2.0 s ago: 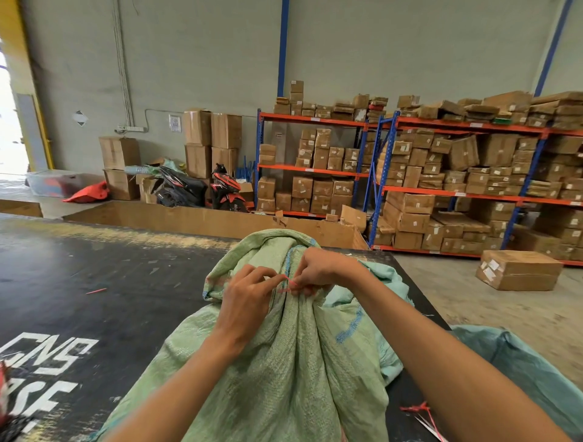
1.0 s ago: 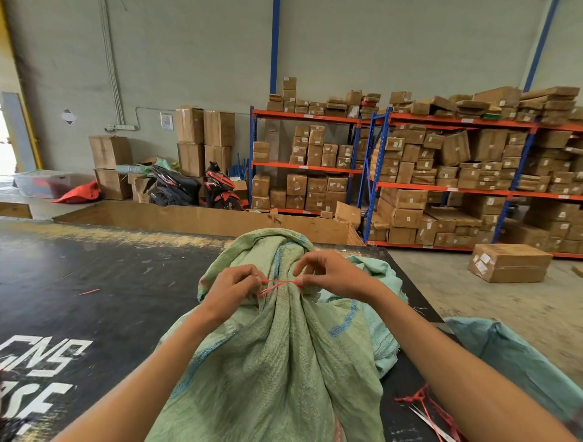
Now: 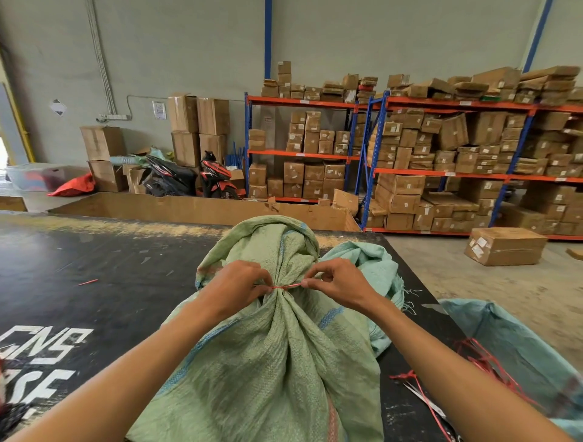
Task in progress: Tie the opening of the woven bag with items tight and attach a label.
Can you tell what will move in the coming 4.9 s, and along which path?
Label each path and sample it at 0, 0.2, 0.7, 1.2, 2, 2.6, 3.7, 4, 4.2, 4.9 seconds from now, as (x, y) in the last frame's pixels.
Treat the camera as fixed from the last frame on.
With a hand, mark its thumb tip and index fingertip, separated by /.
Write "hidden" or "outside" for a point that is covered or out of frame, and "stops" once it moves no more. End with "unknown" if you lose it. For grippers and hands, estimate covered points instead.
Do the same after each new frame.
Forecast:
left hand: (273, 288)/(273, 284) (276, 286)/(275, 285) (279, 289)/(274, 295) (279, 274)/(277, 290) (277, 290)/(284, 280) (281, 289)/(272, 287) (284, 286)/(276, 292) (282, 289)/(276, 292) (280, 302)/(279, 297) (287, 300)/(286, 294)
right hand: (301, 279)/(305, 282) (299, 297)/(304, 301) (300, 291)/(306, 296) (298, 291)/(294, 296) (289, 293)/(284, 289) (287, 289)/(283, 282) (288, 286)/(290, 292) (290, 288)/(289, 294) (288, 289)/(289, 298) (289, 294)/(290, 301)

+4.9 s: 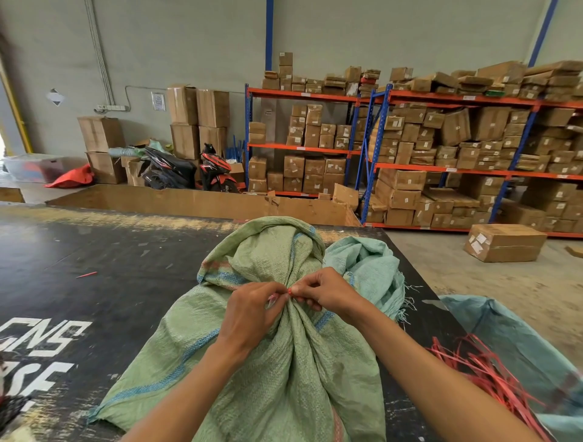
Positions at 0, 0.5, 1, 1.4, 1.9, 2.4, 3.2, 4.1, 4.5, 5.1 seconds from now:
filled green woven bag: (278, 342) (278, 343) (273, 344) (271, 344) (270, 347) (279, 373) (283, 379) (279, 354) (245, 338) (240, 319)
red plastic tie string: (289, 292) (287, 291) (286, 293) (284, 292) (281, 295) (253, 241) stops
white paper label: hidden hidden hidden hidden hidden outside outside outside (340, 401) (285, 345)
left hand: (289, 296)/(287, 289) (287, 295)/(286, 291) (282, 298)/(281, 299) (274, 300)/(272, 302) (260, 302)/(259, 305) (309, 332)/(303, 294) (312, 335)/(307, 305) (263, 333)/(280, 322) (273, 271)/(264, 260) (268, 274)/(271, 245)
right hand: (291, 289)/(292, 297) (288, 290)/(289, 297) (288, 288)/(289, 295) (298, 282)/(297, 287) (304, 285)/(304, 291) (330, 337)/(330, 327) outside (403, 390)/(394, 369) (305, 344)/(293, 340) (273, 315)/(267, 308)

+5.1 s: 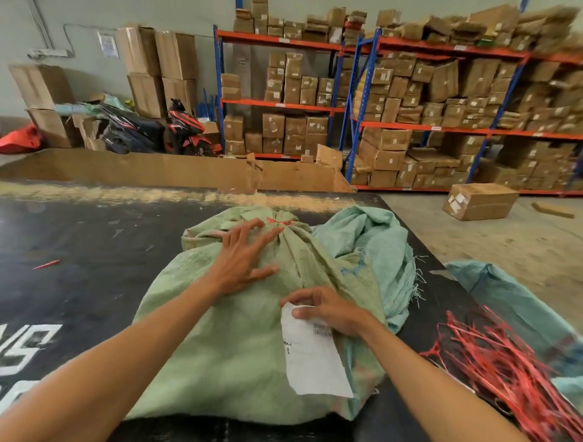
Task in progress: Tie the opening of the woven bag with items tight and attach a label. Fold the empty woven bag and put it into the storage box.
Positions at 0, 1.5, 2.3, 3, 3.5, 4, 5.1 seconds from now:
filled green woven bag: (251, 319) (226, 286) (243, 299) (240, 321) (285, 314) (264, 233) (209, 269)
white paper label: (314, 354) (231, 344) (238, 334) (232, 346) stops
left hand: (281, 263)/(279, 226) (252, 254)/(270, 232) (249, 265)/(267, 241) (271, 262)/(251, 230) (268, 241)/(256, 239) (237, 160)/(236, 145) (247, 236)/(243, 219)
right hand: (291, 312)/(281, 302) (252, 319)/(246, 316) (202, 387)/(201, 342) (284, 279)/(294, 262) (307, 283)/(304, 280) (277, 216)/(274, 209) (261, 251)/(268, 245)

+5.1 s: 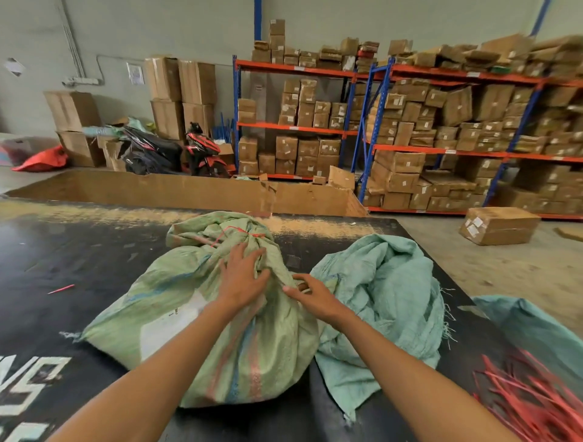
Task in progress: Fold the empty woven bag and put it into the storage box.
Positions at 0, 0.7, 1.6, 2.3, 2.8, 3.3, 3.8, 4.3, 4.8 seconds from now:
filled green woven bag: (237, 319) (324, 287) stops
empty teal woven bag: (383, 305) (393, 307) (425, 273) (412, 262) (427, 267) (426, 255) (460, 249) (475, 246) (431, 234)
left hand: (268, 269)/(264, 249) (371, 313)/(328, 319) (391, 204)/(393, 195) (378, 161)/(383, 168) (385, 254)/(377, 198) (347, 186)/(331, 192) (447, 189)/(440, 201) (438, 206)/(405, 188) (395, 188)/(371, 182)
right hand: (283, 285)/(289, 278) (421, 302)/(445, 295) (480, 254)/(478, 284) (438, 307)/(443, 240) (463, 241)/(453, 236) (464, 246)/(454, 245) (447, 194)/(438, 204) (470, 174)/(443, 177) (453, 253)/(455, 247)

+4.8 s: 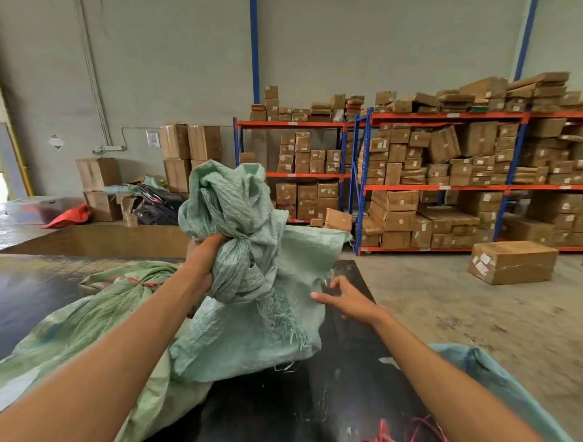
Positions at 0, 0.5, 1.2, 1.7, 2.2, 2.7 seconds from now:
empty teal woven bag: (260, 278) (266, 294) (366, 308) (442, 305) (485, 325) (459, 438)
left hand: (232, 233)/(222, 228) (209, 234)/(191, 229) (344, 317)/(335, 285) (410, 286)/(434, 298) (428, 353)/(405, 365) (402, 388)/(390, 367)
right hand: (312, 297)/(326, 290) (326, 276)/(331, 281) (409, 282)/(428, 274) (482, 305)/(448, 314) (520, 339)/(518, 330) outside

